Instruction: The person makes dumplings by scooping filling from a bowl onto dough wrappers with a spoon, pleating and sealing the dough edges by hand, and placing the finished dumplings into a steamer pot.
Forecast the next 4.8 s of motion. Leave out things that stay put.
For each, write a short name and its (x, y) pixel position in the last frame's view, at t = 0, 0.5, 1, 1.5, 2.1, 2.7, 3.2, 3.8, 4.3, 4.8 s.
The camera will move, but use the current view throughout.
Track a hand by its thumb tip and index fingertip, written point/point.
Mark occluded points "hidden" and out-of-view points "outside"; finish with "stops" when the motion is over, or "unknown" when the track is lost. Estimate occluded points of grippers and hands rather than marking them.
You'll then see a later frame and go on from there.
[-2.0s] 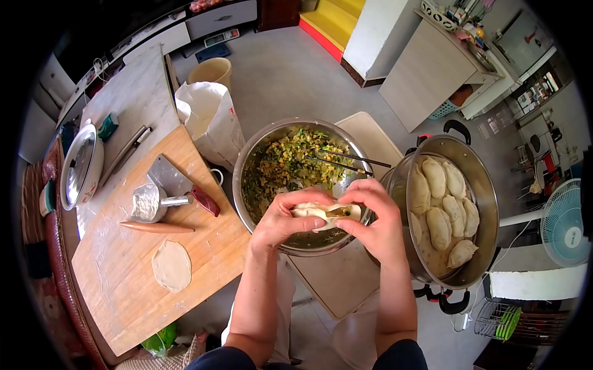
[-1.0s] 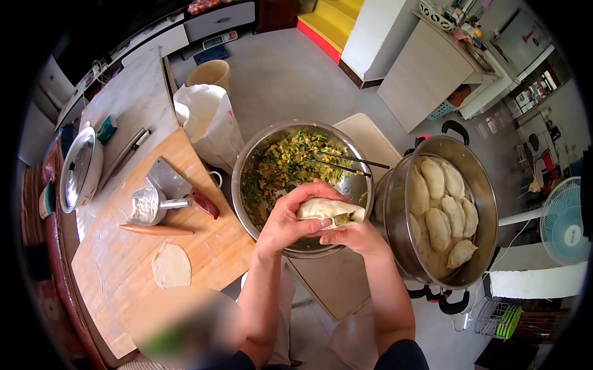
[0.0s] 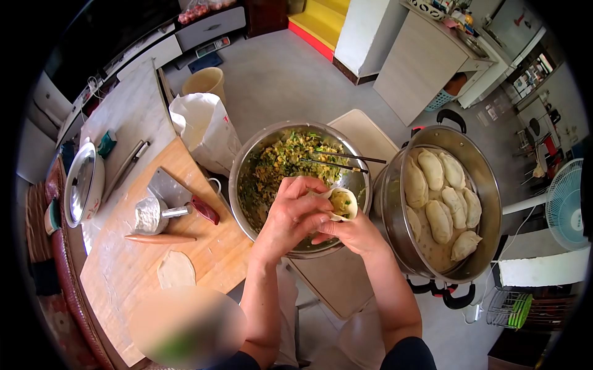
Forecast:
filled dough dumpling: (335, 204) (327, 209) (329, 208) (320, 214) (314, 210) (313, 212) (314, 217) (312, 215) (316, 221) (315, 216)
left hand: (328, 221)/(327, 208) (314, 213)/(317, 195) (316, 205)/(318, 190) (326, 241)/(321, 180) (317, 235)/(322, 193) (316, 234)/(320, 199) (322, 235)/(327, 205) (322, 232)/(327, 202) (326, 238)/(332, 211) (328, 231)/(328, 203)
right hand: (319, 221)/(315, 196) (315, 221)/(310, 197) (315, 220)/(312, 191) (309, 236)/(306, 207) (321, 239)/(323, 208) (347, 218)/(349, 196) (335, 213)/(337, 202) (334, 219)/(335, 208) (335, 216)/(337, 209) (330, 220)/(332, 208)

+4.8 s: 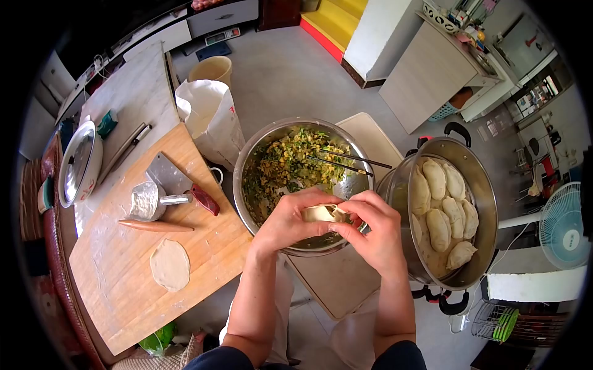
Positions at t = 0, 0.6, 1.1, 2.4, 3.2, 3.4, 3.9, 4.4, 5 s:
filled dough dumpling: (325, 215) (325, 216) (325, 213) (270, 232) (115, 277) (109, 275) (109, 257) (225, 225) (296, 219)
left hand: (336, 230)/(338, 203) (339, 232)/(341, 207) (337, 229)/(336, 200) (290, 244)/(290, 215) (118, 285)/(117, 265) (111, 282)/(111, 264) (114, 267)/(112, 241) (248, 239)/(239, 201) (309, 236)/(308, 203)
right hand: (340, 220)/(344, 209) (342, 216)/(345, 207) (341, 218)/(342, 210) (301, 246)/(280, 206) (151, 213)/(154, 207) (151, 209)/(154, 205) (131, 205)/(128, 192) (235, 223)/(229, 214) (307, 222)/(304, 210)

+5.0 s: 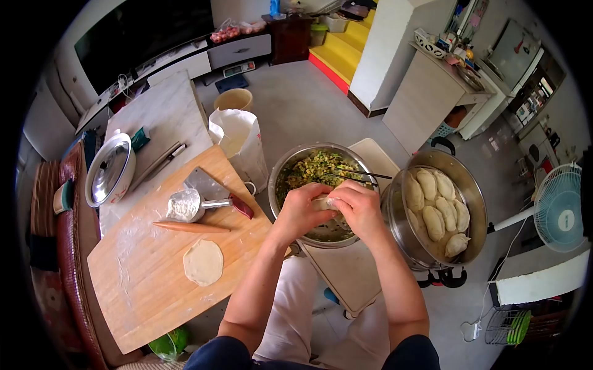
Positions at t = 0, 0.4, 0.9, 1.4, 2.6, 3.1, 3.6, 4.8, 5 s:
filled dough dumpling: (324, 203) (329, 202) (353, 198) (346, 200) (344, 189) (356, 199) (333, 188) (346, 192) (338, 191)
left hand: (333, 215)/(331, 193) (339, 215)/(337, 194) (352, 221)/(363, 181) (358, 218)/(355, 174) (349, 201)/(345, 169) (348, 201)/(348, 183) (327, 187)/(331, 173) (353, 198)/(344, 173) (343, 193)/(331, 172)
right hand: (332, 203)/(330, 194) (338, 202)/(333, 193) (353, 205)/(350, 174) (352, 211)/(358, 188) (366, 197)/(358, 179) (369, 193)/(360, 178) (352, 208)/(362, 190) (361, 202)/(366, 191) (365, 202)/(369, 188)

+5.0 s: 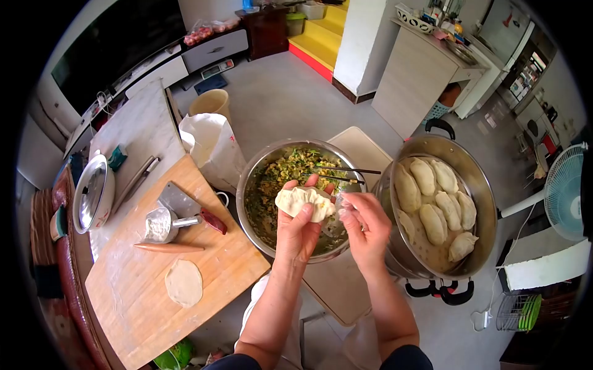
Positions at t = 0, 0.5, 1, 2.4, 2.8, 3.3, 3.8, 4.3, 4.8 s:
filled dough dumpling: (305, 203) (313, 204) (315, 205) (318, 204) (322, 207) (322, 208) (326, 209) stops
left hand: (310, 206)/(295, 180) (321, 208)/(303, 183) (324, 209)/(307, 183) (327, 212)/(310, 183) (333, 215)/(315, 184) (333, 215)/(318, 186) (338, 218)/(324, 187) (339, 222)/(328, 189) (341, 224)/(331, 191)
right hand: (341, 213)/(345, 196) (342, 209)/(346, 203) (345, 209)/(349, 201) (341, 212)/(348, 205) (345, 210)/(352, 206) (348, 208)/(355, 201) (351, 209)/(356, 202) (349, 209)/(355, 199) (346, 209)/(350, 199)

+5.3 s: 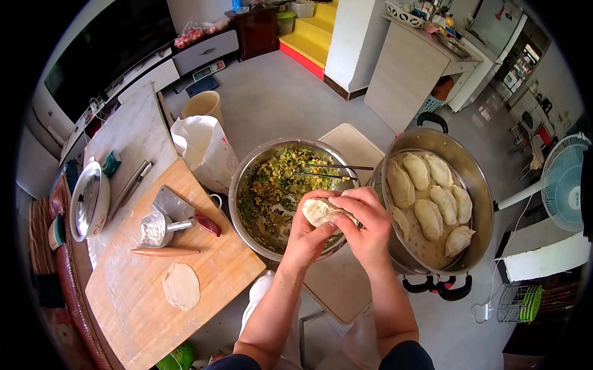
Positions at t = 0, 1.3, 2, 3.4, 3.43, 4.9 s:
filled dough dumpling: (322, 213) (302, 202) (308, 204) (304, 201) (304, 201) (317, 208)
left hand: (337, 226)/(327, 192) (317, 212)/(296, 179) (326, 213)/(302, 181) (294, 205)/(297, 178) (294, 205)/(297, 178) (319, 213)/(314, 185)

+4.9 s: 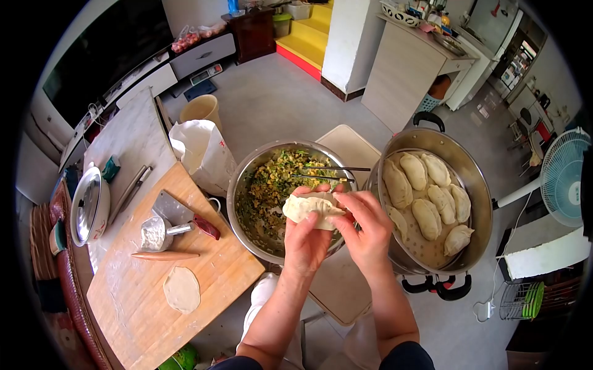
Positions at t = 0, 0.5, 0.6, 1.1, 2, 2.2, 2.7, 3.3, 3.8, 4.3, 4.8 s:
filled dough dumpling: (312, 210) (311, 209) (309, 207) (307, 208) (330, 214) (328, 217) (324, 210) (321, 208) (316, 210) stops
left hand: (315, 215)/(309, 188) (309, 212)/(306, 185) (296, 207)/(301, 183) (301, 208)/(297, 182) (326, 211)/(323, 191) (315, 207)/(317, 192) (320, 210)/(311, 187) (319, 213)/(308, 189) (318, 213)/(303, 195) (321, 215)/(305, 194) (324, 214)/(308, 197)
right hand: (336, 210)/(341, 203) (341, 215)/(345, 194) (342, 212)/(347, 196) (331, 214)/(337, 206) (344, 206)/(337, 191) (331, 211)/(330, 192) (329, 231)/(338, 180) (325, 224)/(334, 184) (337, 217)/(338, 194) (335, 216)/(336, 197) (335, 215)/(334, 199)

